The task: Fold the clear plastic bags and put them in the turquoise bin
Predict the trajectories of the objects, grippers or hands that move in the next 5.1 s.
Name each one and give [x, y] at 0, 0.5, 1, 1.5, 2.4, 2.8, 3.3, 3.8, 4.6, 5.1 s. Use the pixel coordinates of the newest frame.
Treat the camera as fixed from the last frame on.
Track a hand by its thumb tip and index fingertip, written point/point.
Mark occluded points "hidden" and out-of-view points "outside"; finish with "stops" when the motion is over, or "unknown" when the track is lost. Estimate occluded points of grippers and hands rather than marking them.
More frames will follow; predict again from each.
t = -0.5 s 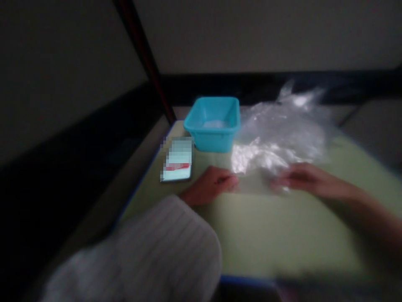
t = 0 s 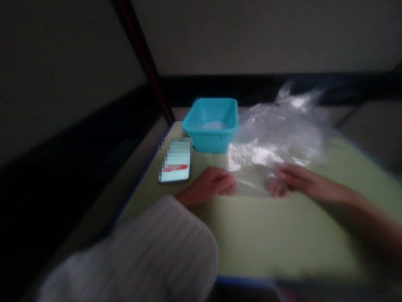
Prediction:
clear plastic bag: [254, 166] [251, 172] [248, 172] [247, 173] [247, 174] [247, 174] [249, 174] [248, 172] [259, 172] [262, 205]
left hand: [234, 180]/[236, 191] [230, 177]/[228, 182] [225, 178]/[221, 162] [232, 181]/[233, 165] [248, 208]/[244, 177] [246, 209]/[242, 177] [230, 205]/[233, 189] [231, 202]/[230, 190] [233, 187]/[235, 191] [231, 174]/[225, 178]
right hand: [276, 175]/[274, 188] [272, 180]/[274, 171] [272, 179]/[272, 165] [266, 180]/[257, 165] unknown

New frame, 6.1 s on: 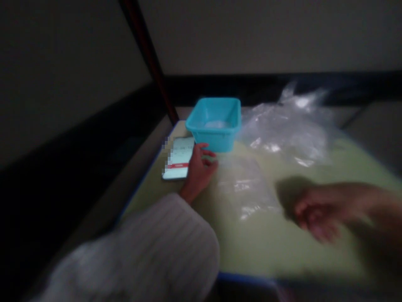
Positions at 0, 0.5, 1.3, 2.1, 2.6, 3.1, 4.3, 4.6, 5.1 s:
clear plastic bag: [245, 186] [246, 186] [246, 184] [245, 185] [245, 185] [251, 180] [247, 175] [248, 177] [251, 183]
left hand: [215, 162]/[208, 148] [217, 163]/[216, 157] [218, 167]/[220, 165] [222, 169]/[223, 164] [222, 169]/[224, 165] [224, 172]/[226, 169] [224, 168]/[222, 164] [227, 173]/[225, 166] [224, 171]/[225, 164]
right hand: [307, 226]/[314, 234] [270, 206]/[257, 162] [271, 206]/[257, 163] [277, 210]/[283, 216] [277, 212]/[274, 216] unknown

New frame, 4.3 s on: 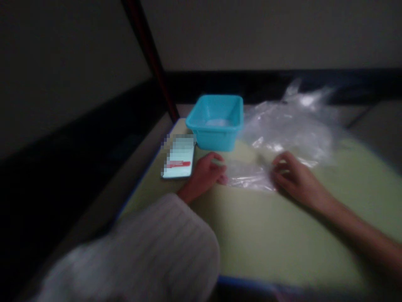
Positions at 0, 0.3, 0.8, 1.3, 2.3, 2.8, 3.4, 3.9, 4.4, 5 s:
clear plastic bag: [249, 176] [250, 178] [252, 184] [251, 185] [255, 185] stops
left hand: [225, 168]/[223, 164] [228, 174]/[226, 167] [224, 172]/[226, 164] [227, 171]/[229, 162] [274, 215]/[274, 181] unknown
right hand: [271, 174]/[276, 169] [273, 177]/[276, 171] [276, 181]/[275, 175] [273, 185]/[265, 167] [293, 178]/[275, 183] [290, 181]/[272, 183] [289, 181]/[274, 184] [288, 181]/[274, 185] [288, 181]/[275, 185] [288, 184]/[272, 174]

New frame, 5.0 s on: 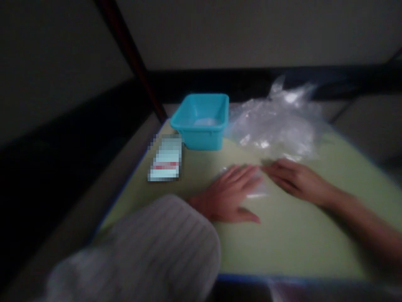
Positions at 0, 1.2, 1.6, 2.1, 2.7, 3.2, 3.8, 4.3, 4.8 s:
clear plastic bag: [243, 182] [244, 183] [242, 183] [241, 183] [240, 187] [238, 190] stops
left hand: [260, 227]/[263, 182] [260, 220]/[258, 177] [242, 208]/[240, 174] [224, 204]/[237, 172] [205, 172]/[215, 154] [231, 194]/[228, 169] [242, 215]/[236, 172] unknown
right hand: [274, 180]/[259, 171] [252, 197]/[250, 164] [252, 198]/[248, 167] [254, 194]/[249, 165] [263, 192]/[260, 188] [262, 208]/[259, 210] [265, 215]/[265, 221] [265, 214]/[261, 222] [267, 218]/[262, 222]

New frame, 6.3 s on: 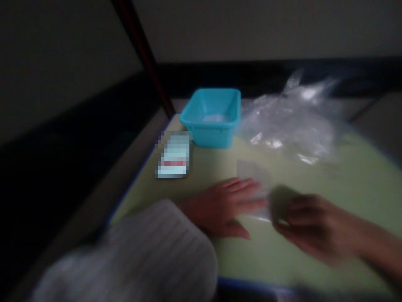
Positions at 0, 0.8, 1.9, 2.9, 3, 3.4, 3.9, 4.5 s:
left hand: [254, 244]/[268, 204] [253, 242]/[263, 196] [254, 254]/[269, 208] [241, 208]/[244, 176] [239, 207]/[244, 175] [242, 219]/[249, 183] [242, 219]/[248, 187] [242, 218]/[248, 187]
right hand: [290, 240]/[281, 238] [284, 233]/[271, 222] [287, 235]/[273, 224] [283, 231]/[272, 223] [283, 230]/[272, 222] [286, 223]/[272, 218] [282, 214]/[277, 217] [279, 216]/[276, 219]

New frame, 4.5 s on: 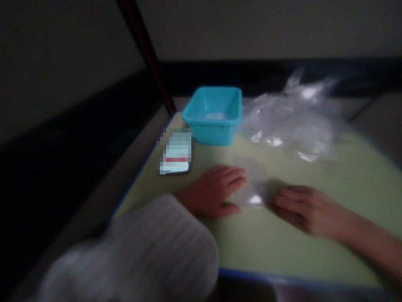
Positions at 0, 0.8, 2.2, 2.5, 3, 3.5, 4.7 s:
left hand: [242, 213]/[248, 184] [240, 194]/[240, 195] [237, 183]/[237, 160] [236, 183]/[235, 158] [236, 183]/[234, 156] [249, 199]/[253, 172] [254, 212]/[251, 173]
right hand: [277, 211]/[275, 214] [274, 215]/[271, 206] [280, 173]/[281, 171] [266, 198]/[257, 182] [256, 213]/[248, 175] [256, 208]/[252, 168] [259, 210]/[253, 170]

